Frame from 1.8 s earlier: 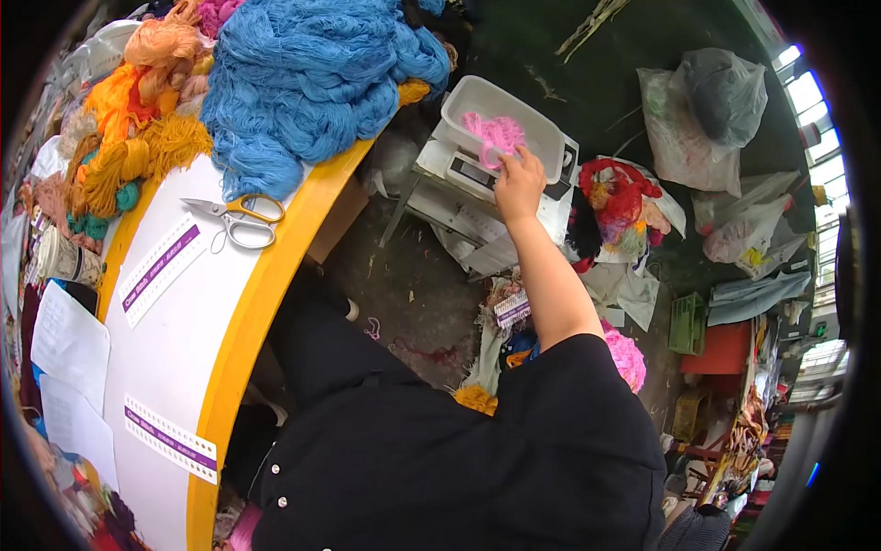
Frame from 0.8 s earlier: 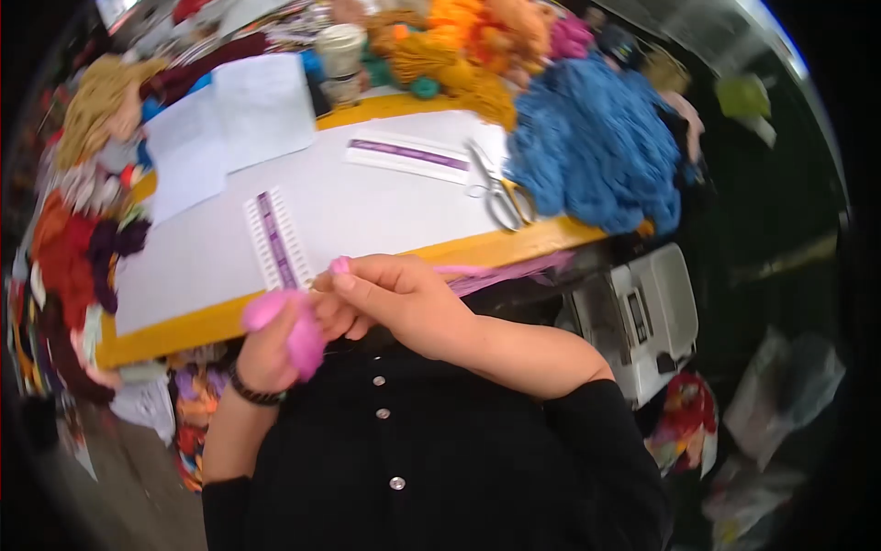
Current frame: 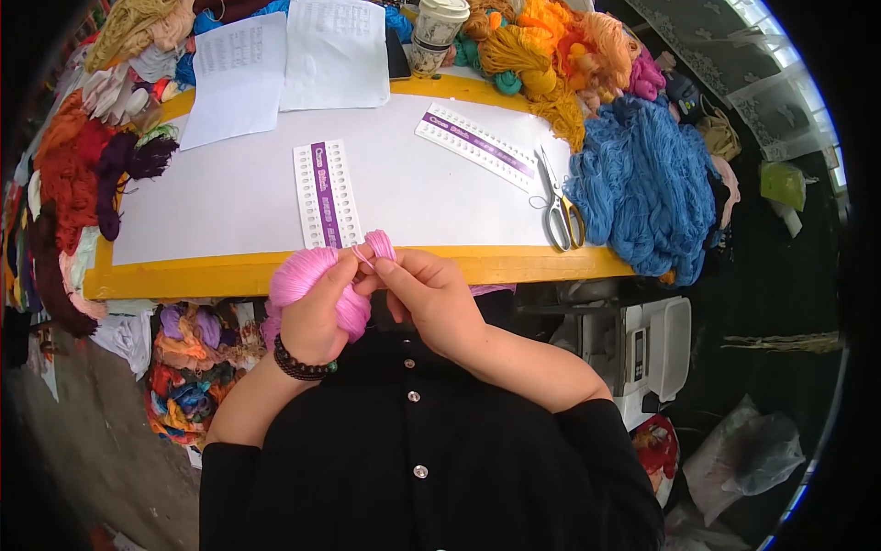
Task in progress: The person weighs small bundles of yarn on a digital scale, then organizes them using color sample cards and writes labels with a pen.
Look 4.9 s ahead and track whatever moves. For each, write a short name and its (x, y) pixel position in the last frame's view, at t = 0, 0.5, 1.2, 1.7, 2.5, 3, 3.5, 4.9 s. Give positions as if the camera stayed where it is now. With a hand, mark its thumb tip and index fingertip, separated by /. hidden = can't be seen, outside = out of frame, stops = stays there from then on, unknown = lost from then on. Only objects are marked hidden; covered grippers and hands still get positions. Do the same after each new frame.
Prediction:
large pink yarn skein: (311, 282) (249, 329) (159, 388) (245, 263) (254, 195) (251, 193) (247, 193) (199, 212)
small pink yarn bundle: (381, 247) (430, 266) (490, 245) (443, 213) (443, 213) (443, 213) (443, 213) (299, 185)
white and purple thread card: (325, 196) (325, 196) (325, 196) (325, 196) (322, 223) (321, 228) stops
left hand: (346, 258)/(367, 253) (219, 306)/(229, 293) (139, 348)/(153, 313) (295, 263)/(304, 277) (293, 158)/(283, 157) (287, 166)/(285, 159) (278, 170)/(273, 164) (224, 177)/(220, 156)
right hand: (383, 263)/(364, 272) (515, 224)/(503, 241) (474, 172)/(468, 183) (316, 259)/(312, 252) (332, 230)/(323, 212) (299, 163)/(303, 178) stops

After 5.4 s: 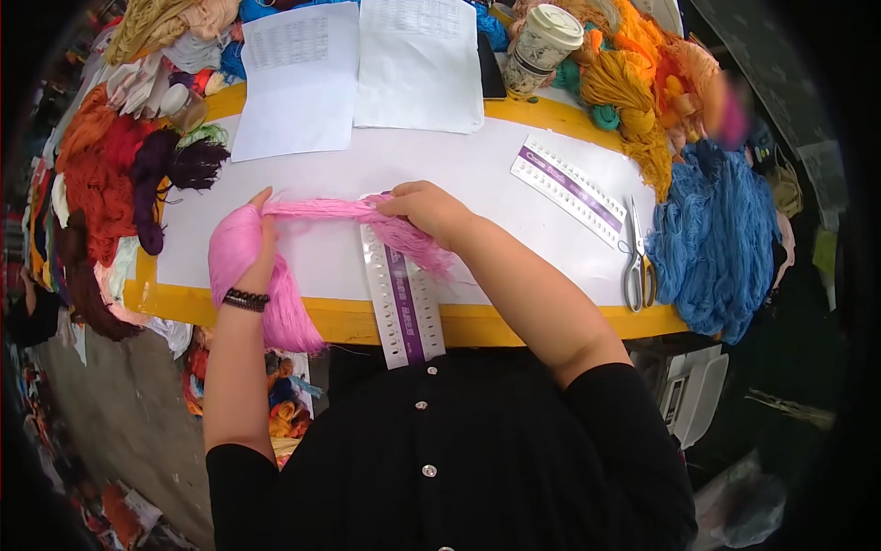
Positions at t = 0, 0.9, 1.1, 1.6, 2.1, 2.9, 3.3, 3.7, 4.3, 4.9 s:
large pink yarn skein: (245, 255) (286, 244) (287, 245) (292, 249) (298, 247) (291, 251) (283, 244) (223, 296) (253, 376) (267, 395)
small pink yarn bundle: (361, 214) (229, 227) (226, 229) (232, 224) (234, 223) (240, 221) (236, 219) (265, 213) stops
white and purple thread card: (402, 285) (387, 286) (400, 288) (392, 278) (394, 279) (398, 284) (391, 280) (390, 101) (387, 111) (387, 111)
left hand: (271, 217)/(267, 192) (345, 234)/(341, 183) (339, 239)/(334, 189) (367, 237)/(339, 177) (367, 232)/(340, 177) (330, 216)/(324, 201) (329, 211)/(332, 214) (198, 239)/(206, 226) (283, 371)/(273, 312) (280, 377)/(293, 356)
right hand: (378, 209)/(381, 210) (353, 192)/(347, 203) (357, 215)/(347, 218) (372, 213)/(366, 209) (375, 213)/(376, 202) (367, 217)/(355, 192) (418, 211)/(393, 197) (401, 163)/(410, 167) (290, 367)/(288, 357) (327, 356)/(320, 359)

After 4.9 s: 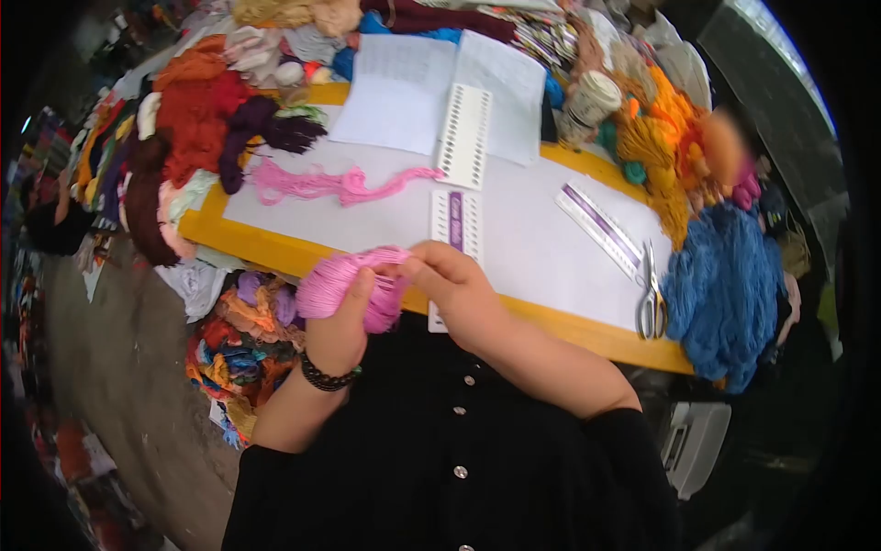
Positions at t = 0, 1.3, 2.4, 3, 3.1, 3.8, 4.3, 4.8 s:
large pink yarn skein: (341, 287) (242, 347) (422, 336) (350, 328) (321, 321) (314, 312) (351, 313) hidden
small pink yarn bundle: hidden (554, 361) (578, 378) (678, 384) (738, 381) (783, 440) (714, 452) (707, 452)
left hand: (363, 270)/(379, 258) (148, 331)/(148, 328) (459, 350)/(466, 305) (294, 295)/(300, 284) (252, 288)/(255, 280) (343, 283)/(346, 269) (377, 282)/(381, 268) (382, 280)/(384, 265)
right hand: (408, 265)/(397, 271) (709, 362)/(702, 366) (460, 332)/(457, 349) (682, 390)/(671, 379) (789, 389)/(788, 367) unknown

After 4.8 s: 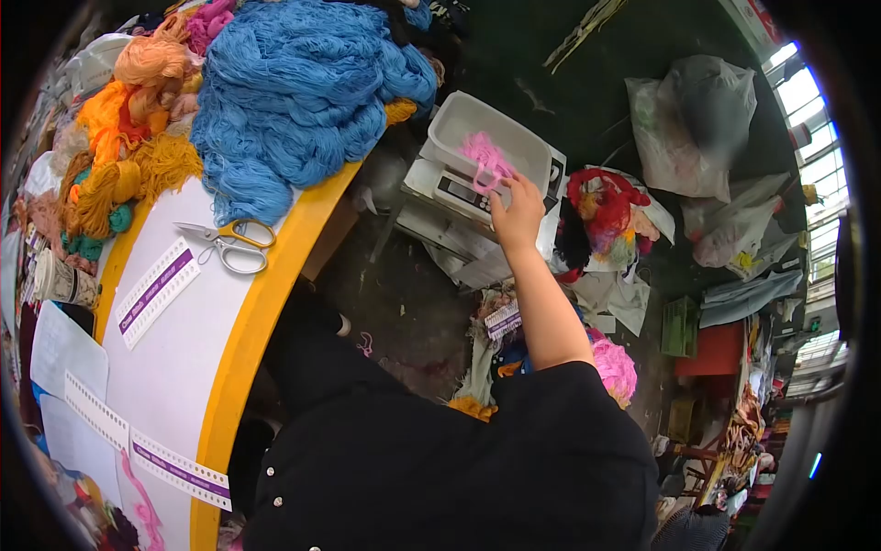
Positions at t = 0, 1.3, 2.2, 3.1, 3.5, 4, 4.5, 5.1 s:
large pink yarn skein: hidden (254, 548) outside outside outside outside outside (161, 514)
small pink yarn bundle: (486, 160) (481, 157) (175, 519) (176, 526) (165, 435) (169, 411) (173, 393) (135, 423)
white and purple thread card: (180, 470) (180, 470) (180, 470) (180, 470) (180, 470) (180, 470) (180, 470) (159, 432)
left hand: (210, 507)/(201, 497) (215, 533)/(206, 524) (197, 544)/(176, 520) (196, 543)/(177, 523) outside outside/(197, 548) outside (139, 475)/(147, 464)
right hand: (496, 196)/(505, 181) (480, 203)/(484, 182) (182, 525)/(195, 525) (181, 540)/(188, 541) (119, 453)/(126, 450) outside unknown

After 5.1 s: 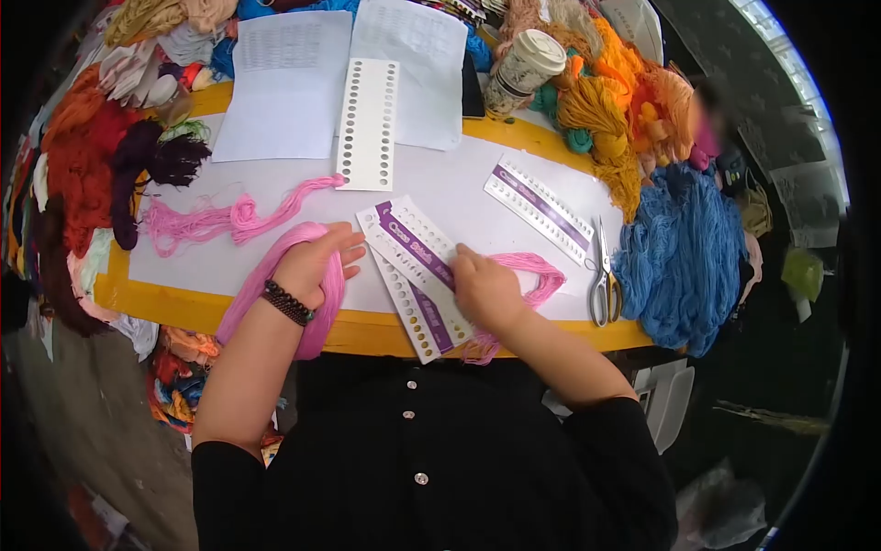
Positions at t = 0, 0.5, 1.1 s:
large pink yarn skein: (282, 262) (300, 241) (305, 239)
white and purple thread card: (416, 251) (369, 287) (367, 298)
white and purple thread card: (424, 310) (385, 323) (338, 337)
left hand: (348, 230)/(354, 231) (355, 224)/(343, 204) (357, 227)/(352, 205)
right hand: (464, 277)/(462, 266) (409, 302)/(414, 293) (372, 223)/(369, 236)

